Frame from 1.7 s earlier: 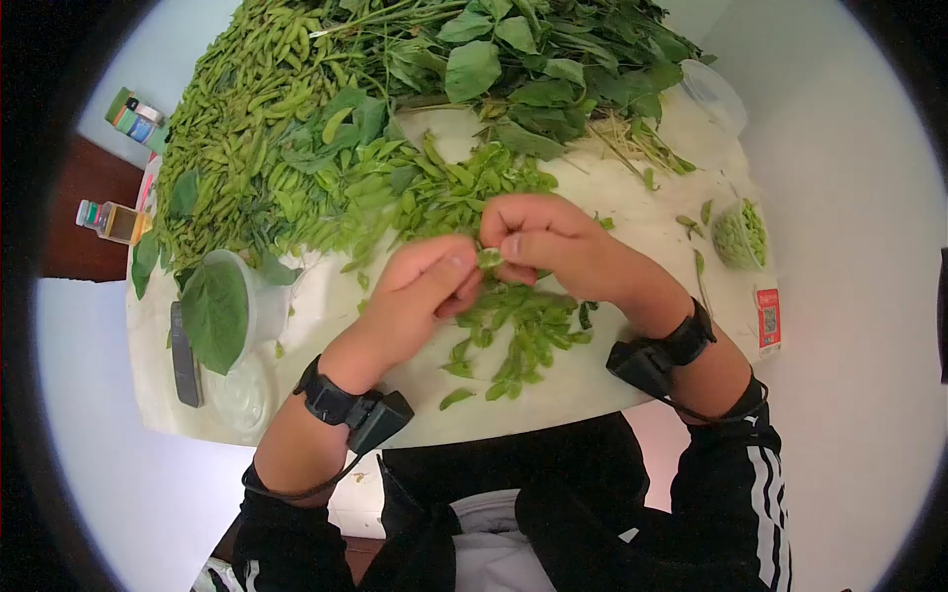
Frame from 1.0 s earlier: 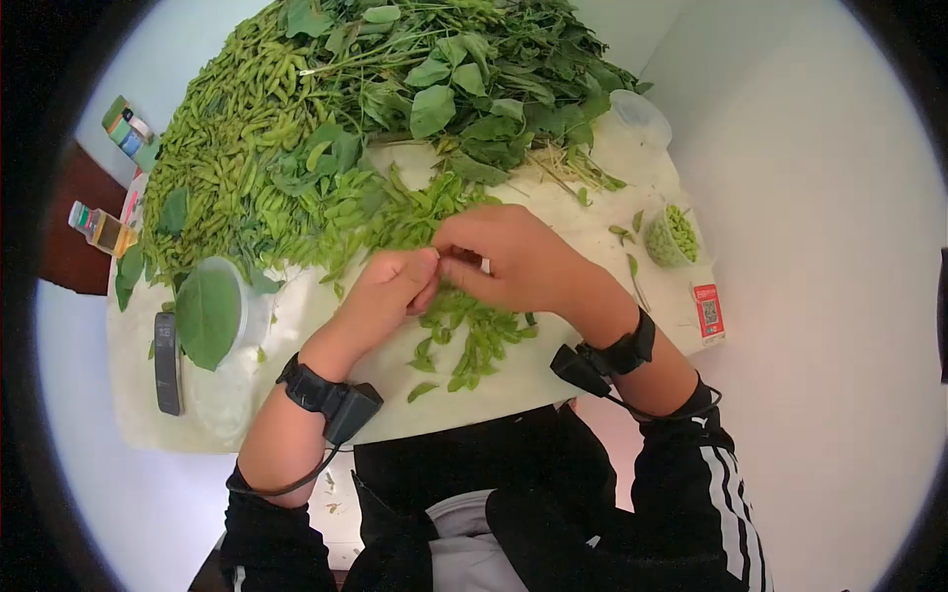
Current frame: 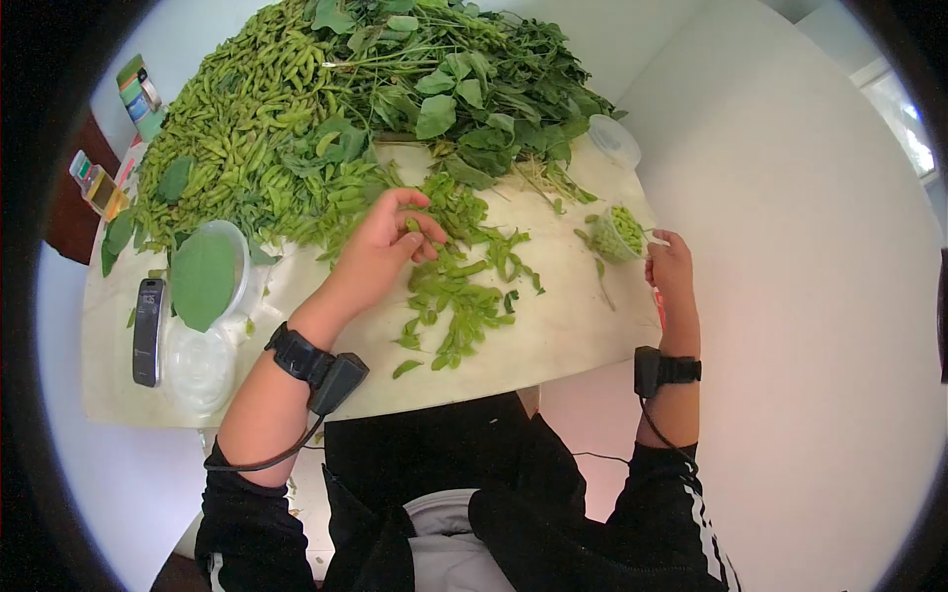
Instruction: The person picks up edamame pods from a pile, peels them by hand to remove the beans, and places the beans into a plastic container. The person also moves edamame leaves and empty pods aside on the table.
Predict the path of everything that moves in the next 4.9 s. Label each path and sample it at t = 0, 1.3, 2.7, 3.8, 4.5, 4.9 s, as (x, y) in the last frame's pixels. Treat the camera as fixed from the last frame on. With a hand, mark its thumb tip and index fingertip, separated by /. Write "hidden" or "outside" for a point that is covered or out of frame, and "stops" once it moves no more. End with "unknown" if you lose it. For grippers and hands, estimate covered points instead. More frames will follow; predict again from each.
small clear plastic cup of shelled beans: (618, 234) (564, 195) stops
green edamame pod: (413, 228) (435, 240) (444, 255) stops
left hand: (420, 235)/(428, 207) (437, 251)/(433, 236) (446, 258)/(442, 273) (434, 227)/(433, 261) (433, 227)/(426, 268) (432, 217)/(406, 274)
right hand: (651, 238)/(654, 234) (447, 233)/(449, 228) (455, 269)/(465, 266) (444, 257)/(451, 251) (438, 259)/(448, 258) (444, 258)/(453, 263)

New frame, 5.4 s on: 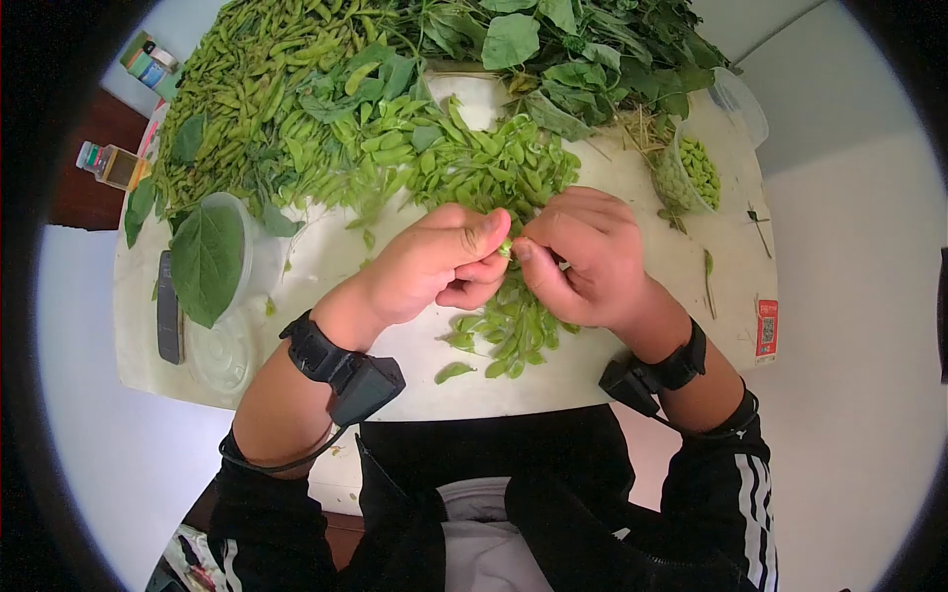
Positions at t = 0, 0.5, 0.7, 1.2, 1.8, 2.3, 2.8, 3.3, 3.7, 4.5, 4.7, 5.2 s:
green edamame pod: (505, 247) (502, 229) (503, 232) (485, 219) hidden hidden hidden hidden hidden hidden hidden hidden
green edamame pod: hidden hidden hidden hidden hidden hidden hidden (520, 192) (508, 219) (503, 250) (499, 260) (488, 239)
left hand: (509, 206)/(450, 273) (496, 201)/(451, 272) (499, 212)/(482, 277) (487, 195)/(488, 249) (479, 208)/(488, 184) (477, 194)/(492, 182) (479, 196)/(481, 182) (493, 210)/(491, 194) (499, 215)/(494, 189) (507, 226)/(493, 209) (499, 242)/(490, 231) (484, 207)/(471, 191)
right hand: (522, 250)/(538, 250) (537, 199)/(555, 205) (514, 228)/(518, 215) (549, 205)/(552, 184) (573, 197)/(562, 167) (693, 120)/(691, 120) (546, 211)/(552, 197) (546, 193)/(552, 180) (518, 231)/(516, 217) (527, 273)/(538, 258) (530, 279)/(540, 267) (505, 253)/(541, 243)

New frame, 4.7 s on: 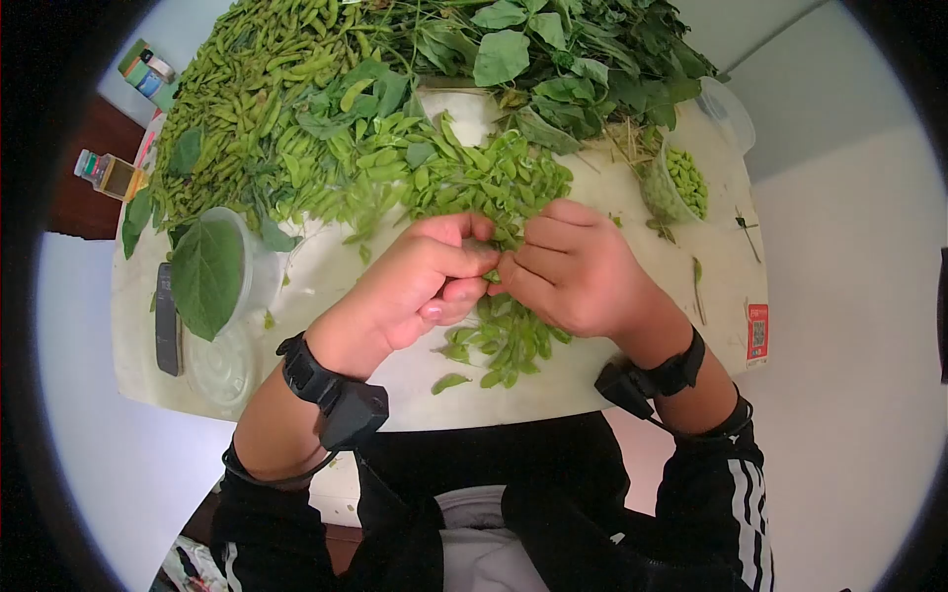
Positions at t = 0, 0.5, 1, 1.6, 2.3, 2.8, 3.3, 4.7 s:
green edamame pod: (492, 274) (481, 254) (499, 255) (491, 238) (497, 239) hidden hidden (518, 243)
left hand: (492, 257)/(483, 246) (477, 224)/(464, 208) (497, 239)/(477, 226) (478, 214)/(476, 214) (485, 222)/(473, 197) (489, 226)/(475, 201) (471, 211)/(474, 184) (520, 250)/(500, 227)
right hand: (522, 291)/(531, 280) (497, 268)/(532, 257) (507, 272)/(519, 258) (523, 230)/(547, 234) (508, 251)/(513, 232) (548, 223)/(543, 209) (599, 178)/(596, 154) (515, 216)/(516, 227)

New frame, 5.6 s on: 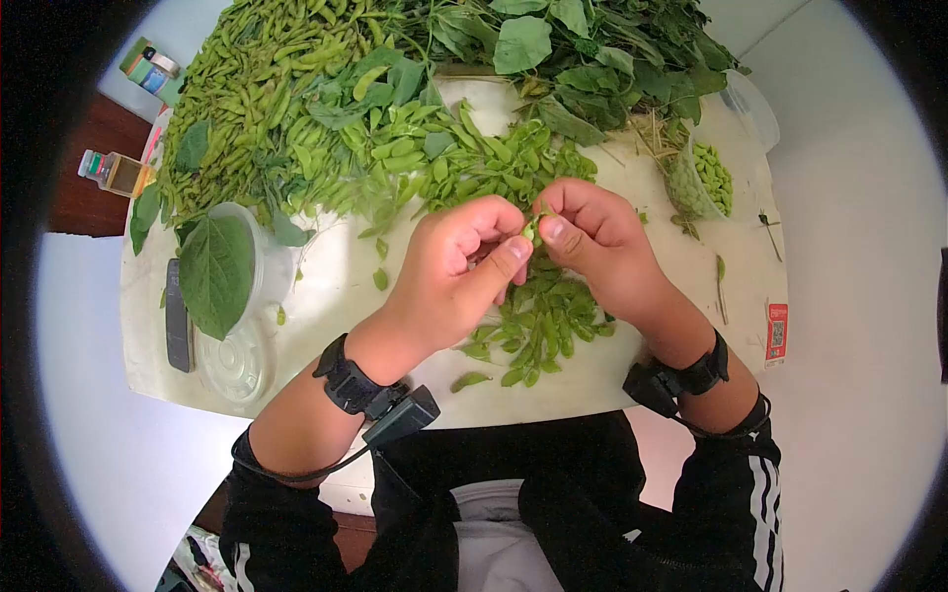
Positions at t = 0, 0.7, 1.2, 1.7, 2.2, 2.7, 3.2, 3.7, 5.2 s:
green edamame pod: (530, 231) (529, 230) (512, 193) hidden hidden hidden hidden hidden hidden
green edamame pod: hidden hidden hidden hidden (521, 233) (527, 230) (537, 263) (530, 278) (527, 219)
left hand: (526, 240)/(524, 246) (524, 234)/(528, 242) (501, 223)/(488, 234) (502, 289)/(533, 253) (505, 257)/(524, 163) (513, 243)/(518, 182) (534, 252)/(519, 225) (535, 265)/(507, 249) (535, 240)/(520, 245)
right hand: (537, 225)/(537, 243) (548, 233)/(540, 216) (709, 178)/(694, 177) (748, 123)/(759, 158) (570, 205)/(595, 202) (530, 249)/(545, 247) (558, 281)/(555, 263) (552, 290)/(561, 274) (543, 227)/(533, 195)

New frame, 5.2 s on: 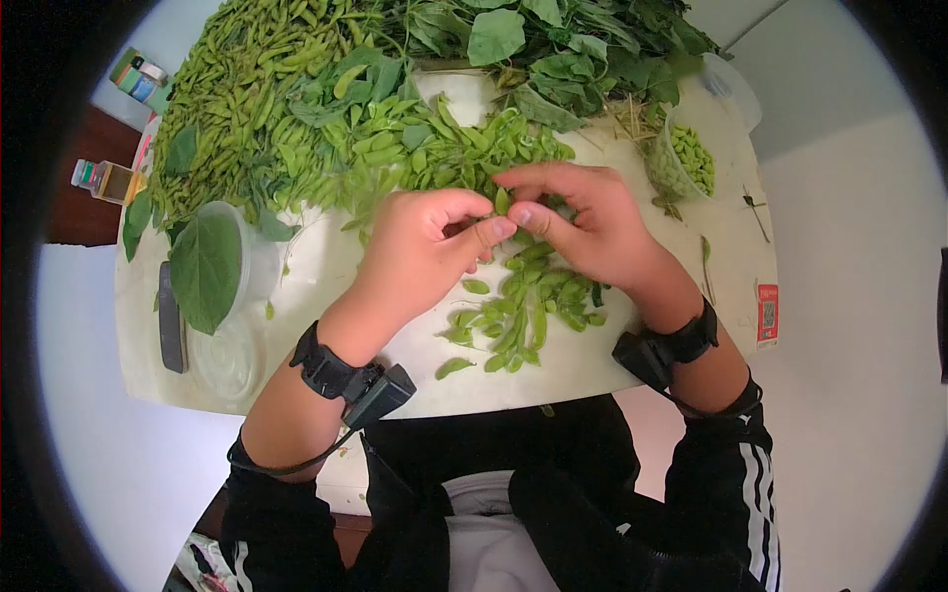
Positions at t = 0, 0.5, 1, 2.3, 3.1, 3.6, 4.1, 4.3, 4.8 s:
green edamame pod: (502, 203) (507, 212) (514, 237) (510, 219) (499, 193) hidden hidden hidden hidden
left hand: (510, 222)/(497, 229) (496, 222)/(498, 243) (509, 245)/(482, 252) (512, 241)/(483, 257) (501, 210)/(490, 249) (490, 245)/(515, 148) (495, 224)/(496, 151) (497, 221)/(506, 153) (501, 214)/(480, 170)
right hand: (517, 209)/(507, 178) (521, 233)/(496, 192) (526, 246)/(552, 228) (516, 225)/(531, 232) (591, 179)/(584, 166) (569, 162)/(580, 148) (520, 221)/(537, 209) stops

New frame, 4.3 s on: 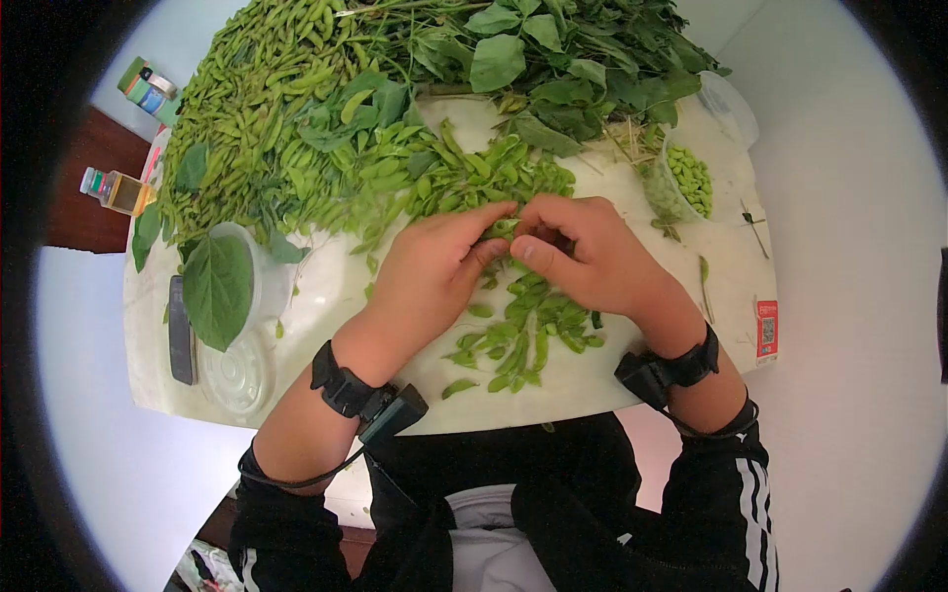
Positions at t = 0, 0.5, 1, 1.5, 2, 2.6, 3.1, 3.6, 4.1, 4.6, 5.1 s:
green edamame pod: (504, 231) (510, 238) (510, 250) (510, 262) (518, 258) (521, 276) (503, 267) (513, 263) (514, 269) (509, 267) (491, 245)
left hand: (500, 249)/(508, 183) (503, 242)/(482, 199) (494, 239)/(492, 213) (501, 246)/(500, 219) (500, 250)/(503, 227) (508, 248)/(508, 228) (502, 239)/(501, 238) (503, 262)/(494, 257) (508, 267)/(495, 273) (499, 253)/(497, 293) (482, 235)/(473, 274)
right hand: (519, 243)/(536, 243) (525, 244)/(534, 236) (512, 276)/(517, 263) (516, 266)/(535, 269) (496, 280)/(517, 269) (518, 284)/(531, 278) (531, 277)/(532, 268) (521, 276)/(538, 270) (516, 289)/(527, 281) (534, 299)/(553, 295) (519, 237)/(516, 200)

